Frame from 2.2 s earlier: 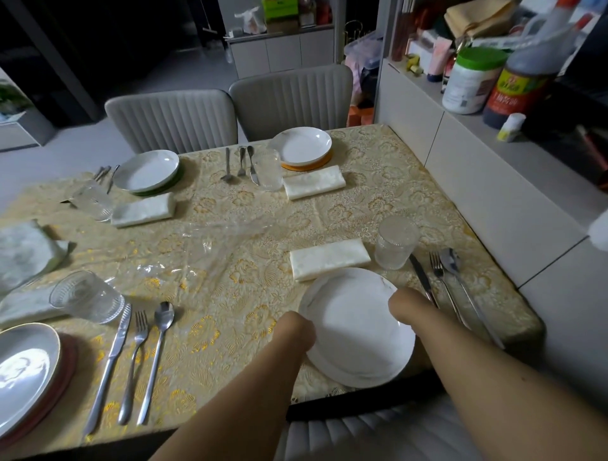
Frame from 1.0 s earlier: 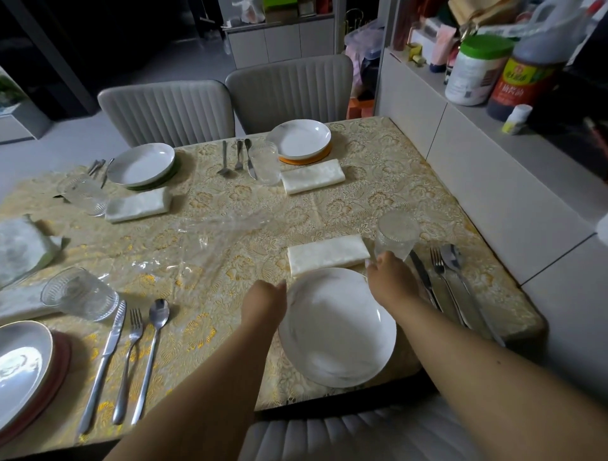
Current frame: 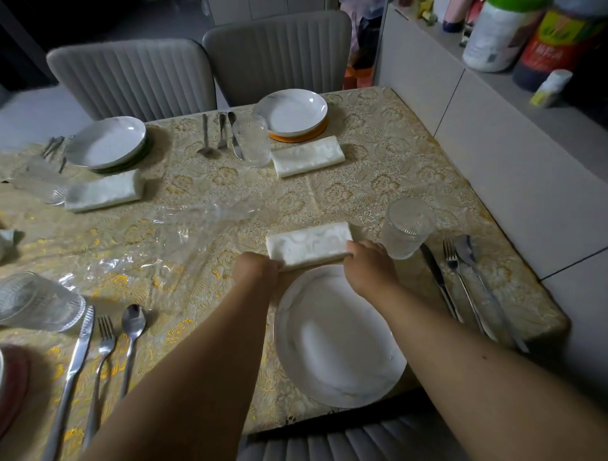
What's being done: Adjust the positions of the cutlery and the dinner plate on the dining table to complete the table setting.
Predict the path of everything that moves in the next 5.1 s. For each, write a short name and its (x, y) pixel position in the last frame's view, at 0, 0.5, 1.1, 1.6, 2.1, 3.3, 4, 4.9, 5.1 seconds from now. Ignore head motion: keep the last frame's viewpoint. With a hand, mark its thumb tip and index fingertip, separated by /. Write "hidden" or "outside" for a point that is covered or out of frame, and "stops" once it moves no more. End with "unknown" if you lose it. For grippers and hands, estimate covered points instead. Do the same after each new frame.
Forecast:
white plate on large pink plate: (339, 336) (339, 336) (339, 336) (339, 336) (341, 333) (330, 322) stops
clear drinking glass: (407, 227) (408, 226) (393, 223) stops
steel table knife: (441, 284) (441, 284) (441, 284) (441, 284) (441, 284) (447, 310) (448, 306) stops
steel spoon: (486, 288) (486, 288) (486, 288) (486, 288) (486, 288) (472, 258) (471, 262) stops
left hand: (283, 261)/(272, 266) (287, 259)/(283, 263) (286, 258)/(282, 263) (278, 249)/(265, 266) (286, 290)/(281, 304) (435, 307)/(434, 289) (459, 316)/(443, 268) stops
right hand: (353, 252)/(349, 242) (381, 243)/(435, 222) (372, 239)/(406, 214) (384, 247)/(413, 242) (379, 285)/(386, 291) (485, 283)/(484, 280) (475, 286)/(486, 283) (489, 277)/(501, 273) (491, 283)/(502, 279)

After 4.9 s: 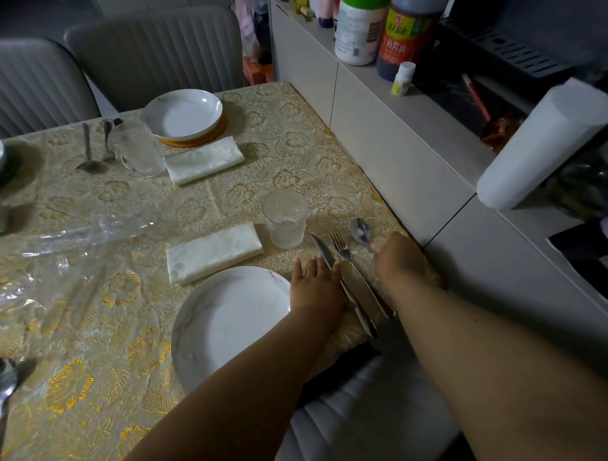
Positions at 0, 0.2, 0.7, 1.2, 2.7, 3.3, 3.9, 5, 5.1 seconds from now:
left hand: (355, 297)/(338, 252) (355, 296)/(337, 252) (349, 289)/(329, 250) (314, 288)/(297, 252) (17, 421)/(6, 404) outside outside outside outside
right hand: (379, 254)/(390, 248) (382, 259)/(393, 254) (343, 233)/(353, 224) (273, 230)/(299, 186) (48, 355)/(69, 352) outside outside outside outside

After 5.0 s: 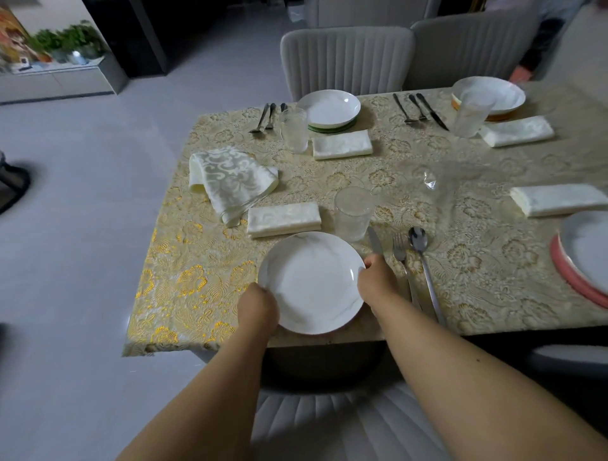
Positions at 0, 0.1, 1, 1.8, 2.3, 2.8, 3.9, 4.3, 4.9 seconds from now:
folded white napkin: (284, 219) (284, 219) (284, 218) (293, 219) (298, 221) stops
clear drinking glass: (352, 214) (352, 214) (355, 200) (356, 199) (356, 199) (356, 199) (357, 210) stops
steel table knife: (376, 245) (376, 245) (376, 245) (380, 262) (382, 272) (385, 280) (385, 280) (388, 262) (389, 266)
steel fork: (407, 271) (407, 271) (407, 271) (407, 271) (407, 271) (400, 253) (407, 253) (414, 276) (414, 276)
steel spoon: (426, 271) (426, 271) (426, 271) (426, 271) (426, 271) (426, 271) (426, 271) (421, 250) (431, 257)
left hand: (259, 292)/(259, 296) (257, 290)/(259, 294) (257, 221)/(246, 231) unknown
right hand: (366, 266)/(363, 266) (364, 265)/(362, 265) (342, 201)/(370, 174) (349, 222)/(386, 208) (380, 265)/(387, 267) (400, 265)/(407, 268) (397, 275)/(398, 276) (420, 267)/(426, 269) (448, 277)/(444, 276)

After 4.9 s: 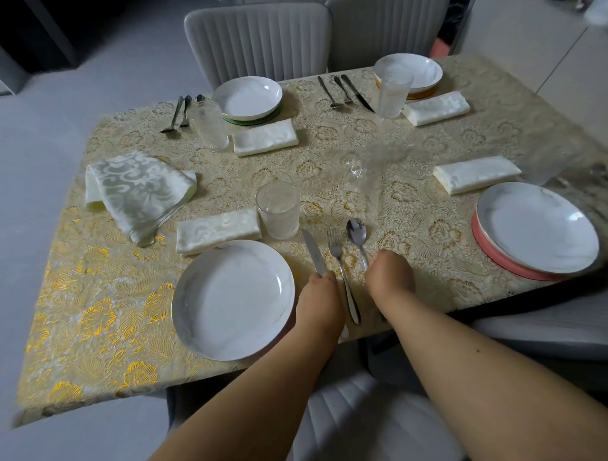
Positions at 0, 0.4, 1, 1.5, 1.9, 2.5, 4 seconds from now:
steel table knife: (320, 266) (320, 266) (321, 264) (323, 275) (325, 284) stops
left hand: (329, 294)/(331, 275) (331, 291)/(332, 277) (333, 289)/(331, 276) (221, 260)/(210, 258) outside outside outside/(12, 56)
right hand: (379, 268)/(376, 268) (353, 270)/(353, 269) (345, 260)/(353, 265) (255, 211)/(264, 222) (40, 305)/(61, 321) outside (18, 48)/(17, 63)

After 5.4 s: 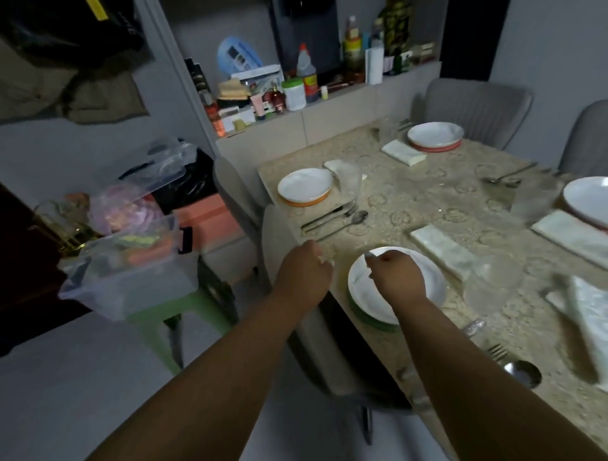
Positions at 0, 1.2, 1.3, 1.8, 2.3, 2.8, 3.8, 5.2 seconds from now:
steel table knife: (470, 330) (447, 320) (446, 326) (453, 312) (456, 322) (455, 321) (472, 341) (474, 331)
steel fork: (494, 355) (494, 355) (494, 355) (494, 355) (481, 385) (489, 403) (492, 396) (501, 405)
steel spoon: (520, 375) (520, 375) (520, 375) (478, 381) (531, 407) (540, 413) (507, 374) (507, 374)
left hand: (328, 256)/(321, 252) (375, 247)/(373, 240) (382, 244)/(381, 236) (456, 355)/(452, 359) (483, 381)/(476, 379) (494, 382)/(484, 382) (467, 364)/(465, 362) (477, 378)/(477, 377)
right hand: (371, 254)/(373, 280) (450, 327)/(447, 341) (458, 342)/(453, 353) (489, 382)/(494, 400) (537, 443)/(528, 440) (554, 457)/(545, 452) (502, 407)/(494, 407) (502, 417)/(498, 422)

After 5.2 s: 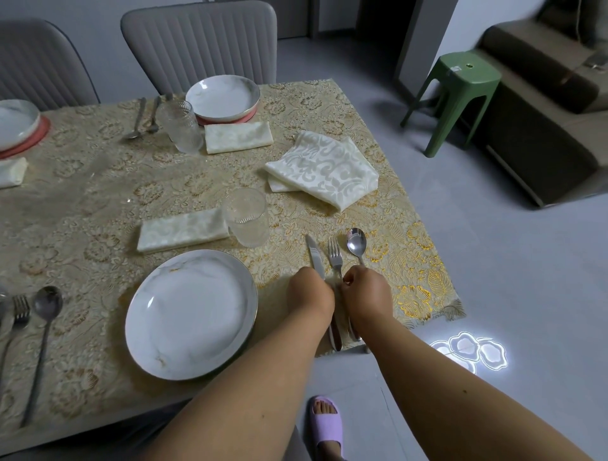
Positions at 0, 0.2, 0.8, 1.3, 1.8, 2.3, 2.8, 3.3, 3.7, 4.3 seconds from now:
white plate on green plate: (191, 314) (191, 314) (191, 314) (191, 314) (195, 314) (234, 310) (242, 310) (241, 310) (244, 310) (236, 316)
clear drinking glass: (247, 218) (247, 218) (245, 218) (273, 218) (274, 218) (274, 218) (274, 218) (274, 218) (272, 216) (271, 213)
steel table knife: (319, 269) (317, 272) (268, 288) (193, 313) stops
left hand: (317, 282)/(313, 281) (310, 279)/(311, 279) (232, 261)/(233, 275) (184, 270)/(188, 278) (147, 308)/(129, 322) (181, 302)/(175, 309) (185, 301)/(175, 303) (183, 303)/(182, 312) (187, 297)/(183, 305) (148, 246)/(139, 257)
right hand: (346, 281)/(348, 287) (342, 269)/(351, 267) (229, 227)/(258, 182) (255, 221)/(296, 184) (241, 286)/(266, 285) (287, 287)/(298, 288) (302, 289)/(305, 286) (286, 251)/(313, 236) (259, 227)/(290, 179) (211, 236)/(219, 221)

